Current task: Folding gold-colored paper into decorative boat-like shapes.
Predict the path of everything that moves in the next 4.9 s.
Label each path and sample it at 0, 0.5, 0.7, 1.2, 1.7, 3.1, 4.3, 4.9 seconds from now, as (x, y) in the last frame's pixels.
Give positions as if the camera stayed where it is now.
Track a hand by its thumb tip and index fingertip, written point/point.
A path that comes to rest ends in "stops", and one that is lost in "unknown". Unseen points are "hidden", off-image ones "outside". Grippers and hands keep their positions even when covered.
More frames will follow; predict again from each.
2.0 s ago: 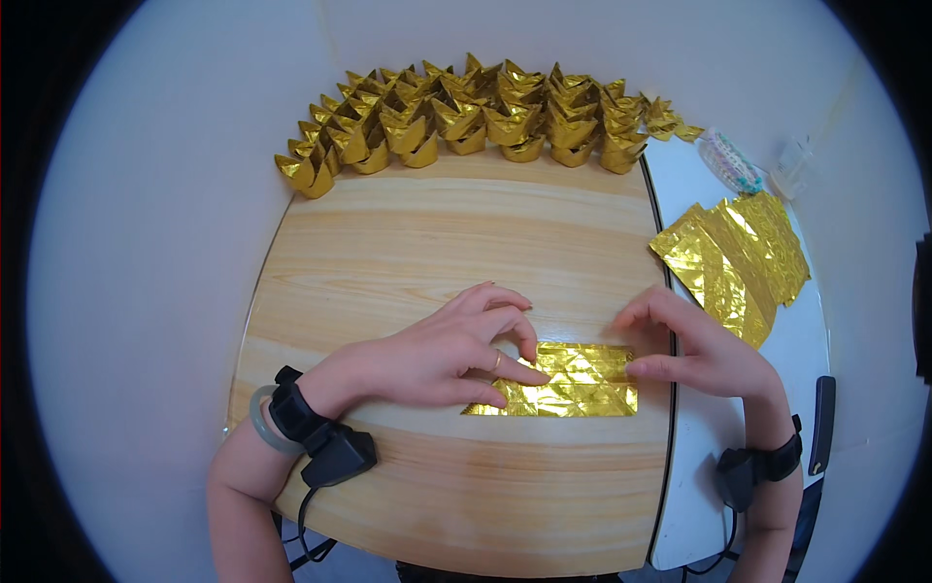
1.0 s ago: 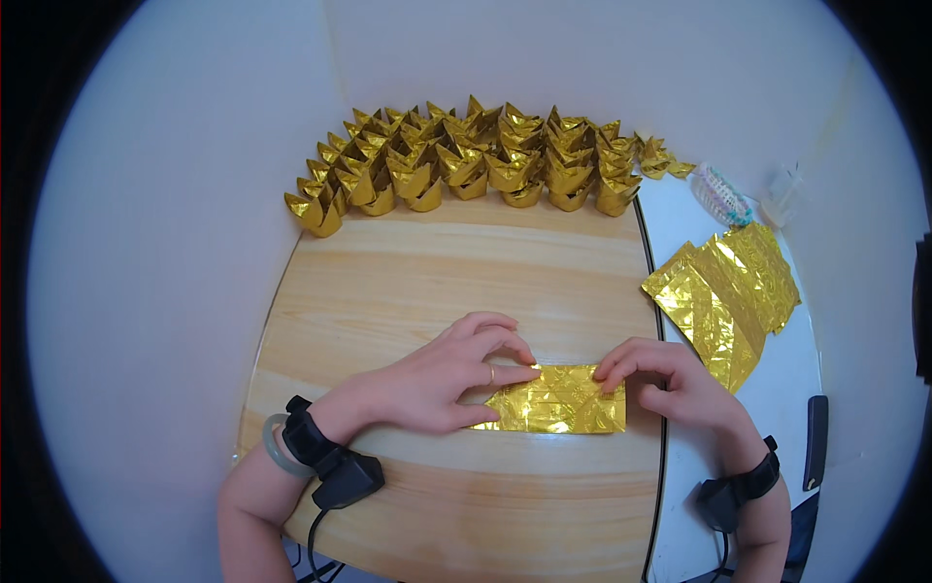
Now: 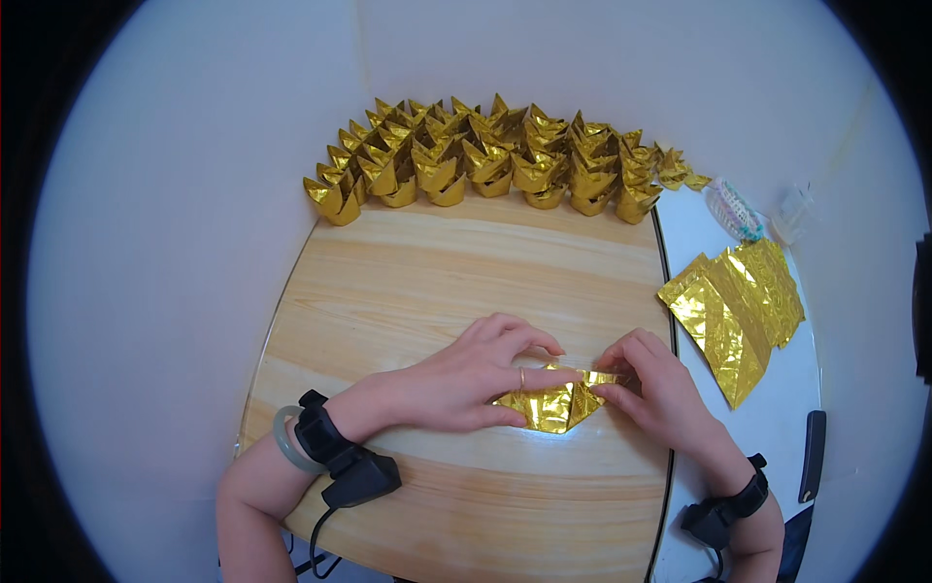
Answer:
gold foil paper piece: (555, 399) (556, 406) (557, 405) (561, 385) (555, 383) (566, 398) (567, 423) (568, 424)
left hand: (525, 428)/(571, 375) (516, 429)/(556, 367) (518, 422)/(554, 368) (519, 405)/(525, 394) (521, 412)/(558, 356) (536, 432)/(549, 401) (540, 437)/(562, 424) (528, 439)/(562, 425)
right hand: (597, 393)/(609, 372) (601, 408)/(617, 379) (604, 403)/(622, 379) (629, 393)/(621, 383) (575, 484)/(575, 368) (587, 436)/(588, 393) (587, 410)/(605, 397) (596, 409)/(610, 397)

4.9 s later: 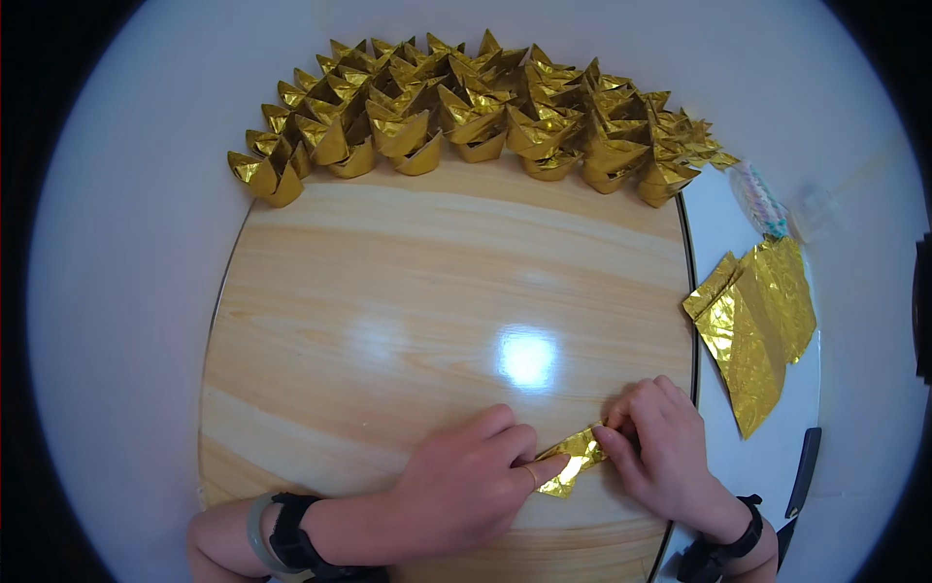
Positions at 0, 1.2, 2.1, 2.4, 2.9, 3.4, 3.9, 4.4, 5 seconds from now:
gold foil paper piece: (568, 459) (577, 441) (563, 418) (557, 421) (559, 415) (557, 404) (559, 401) (558, 408) (546, 439)
left hand: (521, 477)/(561, 464) (515, 466)/(577, 444) (526, 436)/(544, 411) (538, 444)/(542, 403) (531, 450)/(546, 400) (530, 452)/(550, 401) (541, 446)/(553, 401) (551, 445)/(568, 388) (535, 425)/(525, 416)
right hand: (599, 437)/(618, 427) (597, 422)/(623, 398) (598, 486)/(589, 457) (596, 483)/(574, 460) (593, 458)/(570, 454) (573, 452)/(577, 437) (570, 436)/(590, 404) (577, 429)/(593, 411) (573, 432)/(582, 419)

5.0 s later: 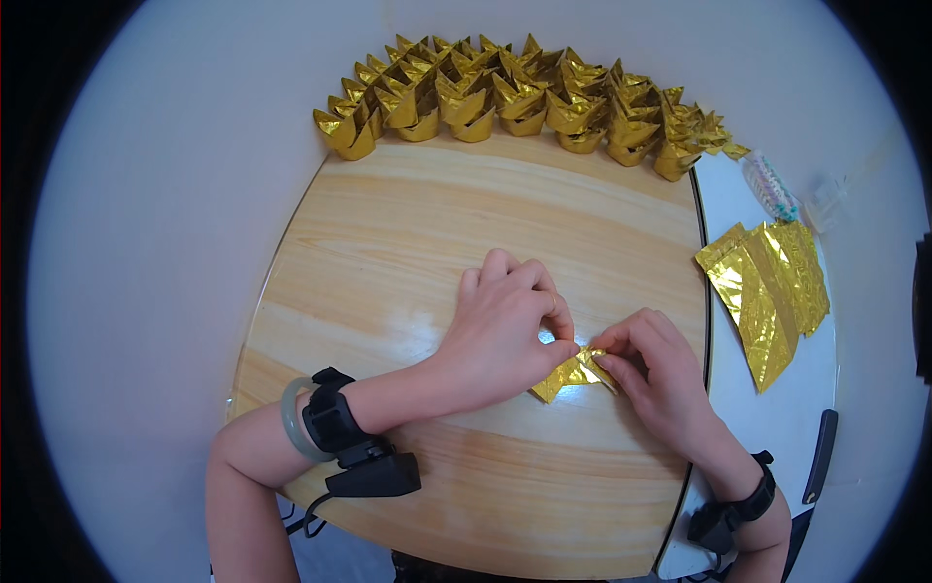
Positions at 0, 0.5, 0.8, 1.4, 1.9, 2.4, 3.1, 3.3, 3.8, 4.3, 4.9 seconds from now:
gold foil paper piece: (572, 369) (573, 367) (571, 367) (572, 362) (573, 368) (574, 373) (614, 363) (592, 366) (581, 378) (573, 370) (576, 366)
left hand: (564, 355)/(554, 345) (560, 350)/(544, 342) (562, 360)/(552, 337) (554, 357)/(557, 332) (555, 358)/(560, 345) (566, 368)/(563, 353) (571, 362)/(603, 345) (573, 360)/(593, 350) (563, 378)/(567, 354) (562, 404)/(569, 353) (573, 388)/(566, 354)
right hand: (597, 364)/(605, 350) (603, 385)/(604, 350) (593, 383)/(606, 352) (612, 369)/(616, 345) (615, 381)/(606, 353) (608, 367)/(611, 344) (621, 387)/(630, 353) (631, 387)/(614, 371) (611, 408)/(592, 397) (594, 394)/(592, 382) (583, 380)/(606, 350)

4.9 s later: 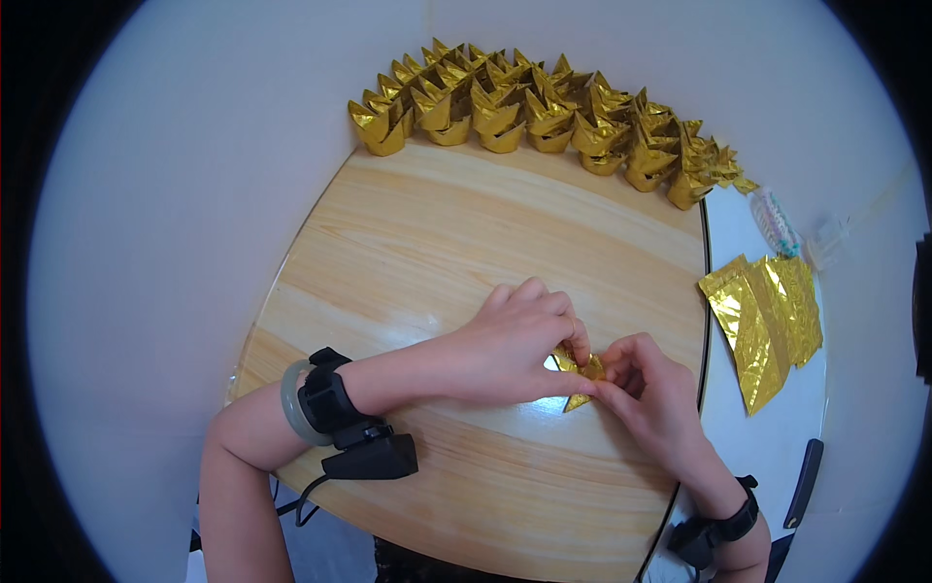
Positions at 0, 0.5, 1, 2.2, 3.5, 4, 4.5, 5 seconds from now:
gold foil paper piece: (580, 376) (580, 377) (565, 375) (560, 380) (566, 375) (565, 377) (584, 352) (594, 334)
left hand: (576, 396)/(571, 364) (583, 366)/(577, 352) (552, 357)/(539, 353) (554, 365)/(540, 353) (554, 395)/(558, 355) (552, 392)/(555, 355) (577, 356)/(575, 337) (579, 343)/(581, 339)
right hand: (585, 389)/(609, 363) (585, 389)/(608, 355) (606, 390)/(606, 384) (585, 495)/(580, 377) (598, 383)/(593, 361) (587, 396)/(589, 380) (590, 371)/(608, 353) (607, 332)/(603, 331)

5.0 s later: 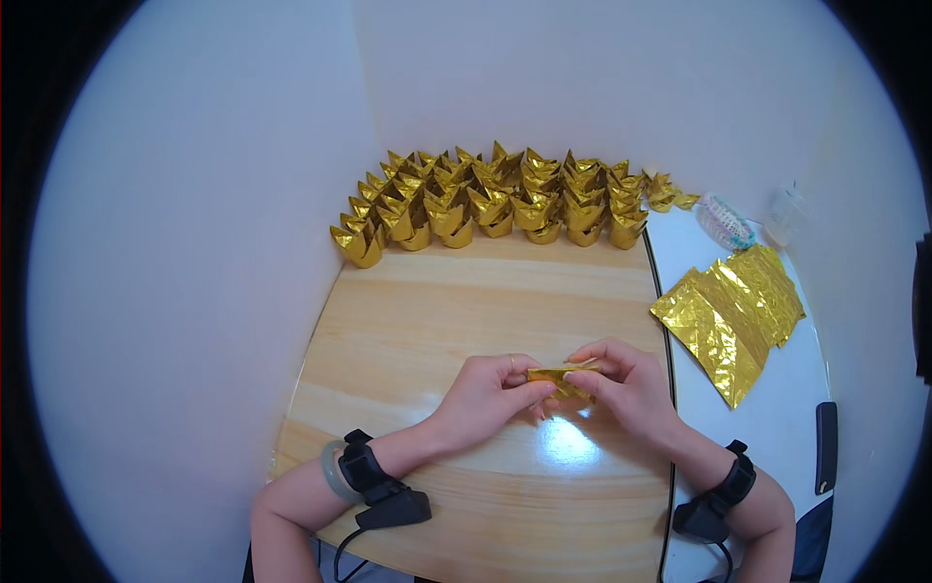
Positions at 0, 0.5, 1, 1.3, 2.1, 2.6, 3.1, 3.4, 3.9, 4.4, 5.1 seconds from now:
gold foil paper piece: (562, 379) (560, 360) (560, 372) (562, 368) (563, 381) (569, 376) (583, 408) (570, 411) (572, 417) stops
left hand: (549, 389)/(554, 385) (543, 375)/(546, 376) (542, 378)/(547, 363) (551, 378)/(553, 363) (542, 366)/(557, 356) (535, 365)/(550, 341) (549, 418)/(576, 398) (544, 415)/(555, 405) (549, 431)/(552, 417) (549, 429)/(554, 419) (547, 437)/(554, 422)
right hand: (571, 375)/(570, 375) (576, 372)/(567, 377) (573, 385)/(569, 373) (570, 379)/(569, 369) (579, 365)/(559, 372) (591, 359)/(579, 369) (581, 375)/(561, 371) (589, 380)/(587, 366) (598, 428)/(599, 414) (599, 428)/(598, 411) (600, 432)/(604, 419)

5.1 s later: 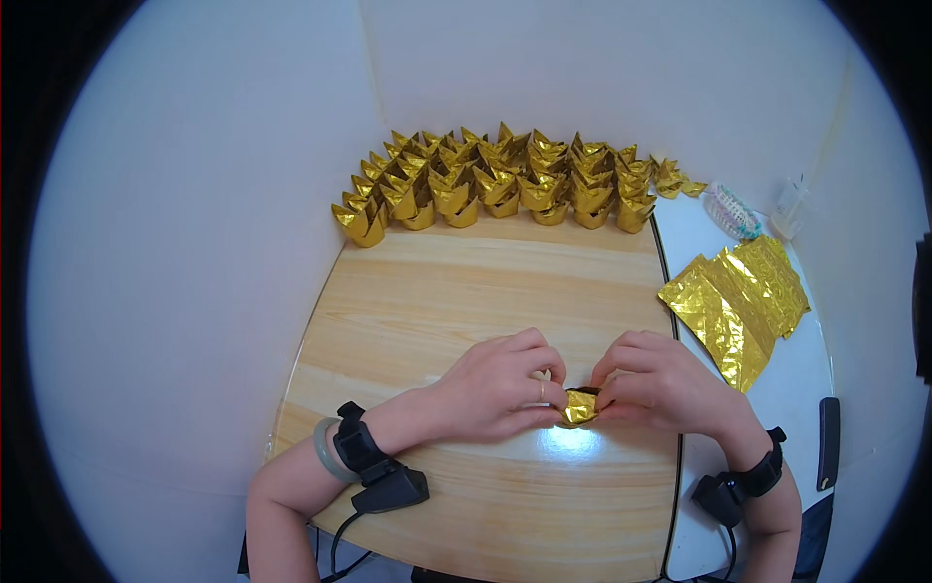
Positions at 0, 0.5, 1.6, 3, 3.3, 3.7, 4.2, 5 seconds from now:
gold foil paper piece: (580, 407) (582, 406) (570, 357) (573, 354) (576, 349) (575, 364) (570, 377) (575, 388)
left hand: (551, 422)/(559, 407) (554, 425)/(557, 412) (561, 379)/(566, 317) (558, 375)/(567, 331) (557, 373)/(567, 326) (551, 370)/(564, 335) (550, 385)/(558, 370) (547, 389)/(554, 379)
right hand: (605, 418)/(610, 404) (611, 415)/(616, 401) (607, 373)/(601, 364) (586, 375)/(579, 331) (585, 371)/(588, 310) (587, 375)/(581, 340) (591, 415)/(580, 383) (601, 405)/(603, 385)

